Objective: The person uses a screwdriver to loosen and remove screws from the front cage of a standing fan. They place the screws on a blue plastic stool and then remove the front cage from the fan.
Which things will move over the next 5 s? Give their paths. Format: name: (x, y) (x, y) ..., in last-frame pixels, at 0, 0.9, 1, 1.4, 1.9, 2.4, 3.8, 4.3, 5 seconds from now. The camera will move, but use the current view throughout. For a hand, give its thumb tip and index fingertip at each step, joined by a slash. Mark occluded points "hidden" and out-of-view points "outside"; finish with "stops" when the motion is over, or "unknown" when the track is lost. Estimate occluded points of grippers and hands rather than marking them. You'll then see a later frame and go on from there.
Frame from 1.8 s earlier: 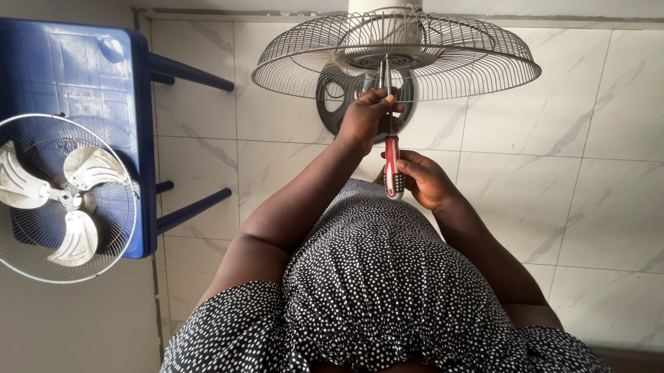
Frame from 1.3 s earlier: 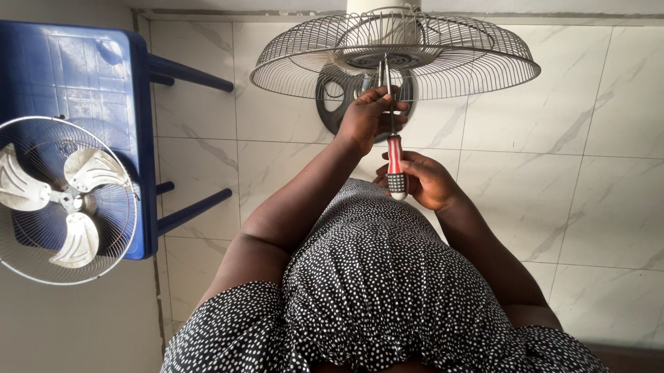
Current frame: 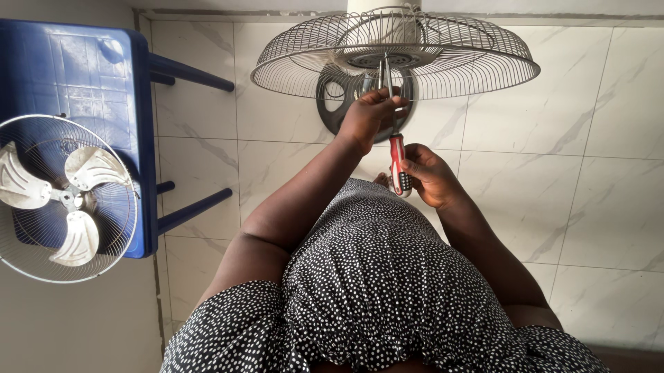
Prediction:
red-handled screwdriver: (396, 139) (393, 139) (395, 140) (396, 143) (403, 153) (426, 179) (310, 231) (265, 282) (237, 354)
small metal screw: hidden (387, 58) (387, 58) (387, 63) (389, 77) (399, 125) (246, 223) (200, 287) outside
left hand: (395, 99)/(400, 93) (379, 71)/(384, 64) (379, 68)/(385, 63) (382, 68)/(388, 69) (385, 85)/(393, 80) (395, 139)/(400, 124) (249, 227)/(253, 214) (202, 288)/(205, 279) outside
right hand: (406, 160)/(400, 154) (401, 163)/(391, 155) (403, 162)/(393, 154) (403, 166)/(394, 158) (412, 176)/(403, 169) (433, 195)/(425, 190) (332, 233)/(330, 231) (285, 279)/(290, 276) (246, 359)/(253, 354)

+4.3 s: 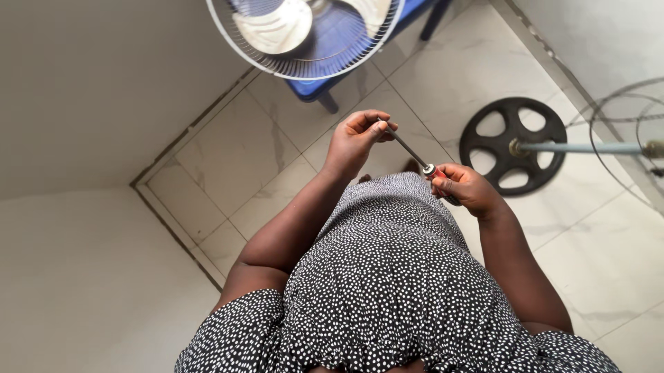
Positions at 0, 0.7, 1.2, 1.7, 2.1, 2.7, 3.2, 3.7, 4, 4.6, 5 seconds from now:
red-handled screwdriver: (425, 167) (327, 199) (280, 122) (218, 92) (227, 96) (279, 86) (333, 56) (319, 49) (317, 48) (322, 39) (320, 42)
small metal screw: (380, 121) (235, 152) (216, 130) (213, 112) (222, 113) (267, 106) (321, 74) (318, 66) (316, 66) (319, 55) (310, 53)
left hand: (382, 124)/(387, 119) (224, 153)/(234, 148) (206, 127)/(220, 123) (211, 114)/(220, 109) (223, 115)/(228, 113) (263, 108)/(270, 107) (302, 110)/(307, 106) (319, 91)/(322, 88) (320, 91)/(322, 87) (327, 91)/(326, 85) (323, 92)/(321, 82)
right hand: (436, 179)/(430, 181) (338, 208)/(339, 210) (262, 152)/(266, 147) (204, 116)/(207, 108) (216, 116)/(220, 112) (264, 105)/(268, 102) (320, 75)/(326, 75) (319, 67)/(328, 63) (318, 67)/(325, 61) (321, 61)/(328, 50) (320, 62)/(324, 55)

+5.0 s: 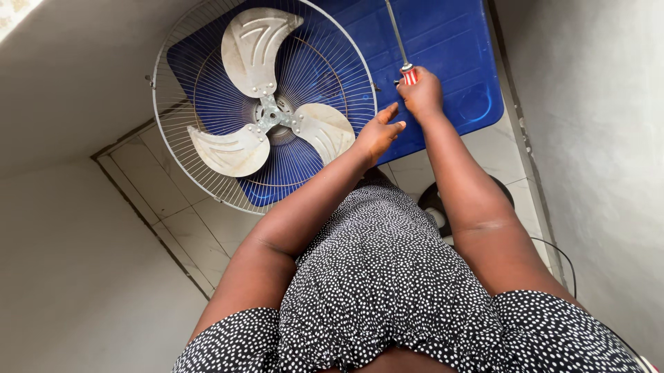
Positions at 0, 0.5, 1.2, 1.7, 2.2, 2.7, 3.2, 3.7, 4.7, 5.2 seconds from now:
red-handled screwdriver: (404, 55) (407, 62) (455, 93) (544, 188) (578, 305) outside (653, 366) (654, 317) (662, 302) (661, 304)
small metal screw: (397, 82) outside stops
left hand: (403, 124)/(396, 104) (401, 119)/(395, 99) (423, 117)/(418, 92) (476, 174)/(480, 142) (542, 285)/(549, 259) (629, 361)/(630, 338) outside outside outside outside
right hand: (400, 82)/(405, 71) (402, 90)/(405, 79) (432, 122)/(440, 106) (500, 204)/(510, 190) (534, 304)/(544, 296) outside/(581, 369) outside/(637, 360) (644, 345)/(631, 322) (645, 320)/(635, 309) (647, 323)/(638, 312)

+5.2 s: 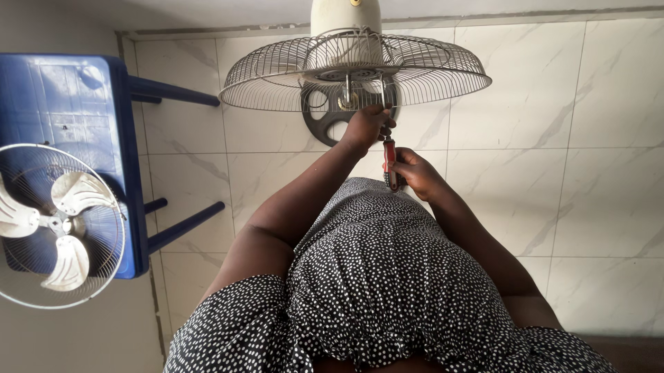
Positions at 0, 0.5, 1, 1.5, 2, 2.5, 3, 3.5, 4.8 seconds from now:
right hand: (389, 161)/(386, 160) (391, 161)/(385, 159) (392, 160)/(386, 156) (391, 159)/(385, 157) (389, 156)/(382, 155) (385, 150)/(379, 145) (384, 151)/(379, 146) (394, 149)/(371, 150) (377, 158)/(397, 143)

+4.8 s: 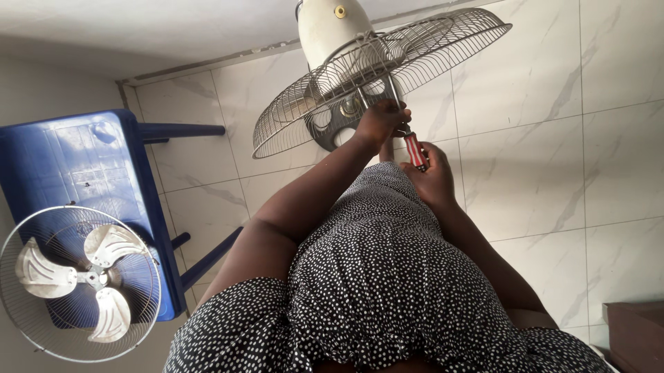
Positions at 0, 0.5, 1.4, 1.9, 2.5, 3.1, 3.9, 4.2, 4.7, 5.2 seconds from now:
right hand: (403, 164)/(420, 146) (408, 162)/(415, 148) (415, 159)/(428, 143) (417, 159)/(428, 146) (429, 155)/(418, 150) (431, 155)/(411, 157) (431, 154)/(410, 156) (418, 158)/(422, 146) (430, 154)/(413, 151) (410, 161)/(427, 142)

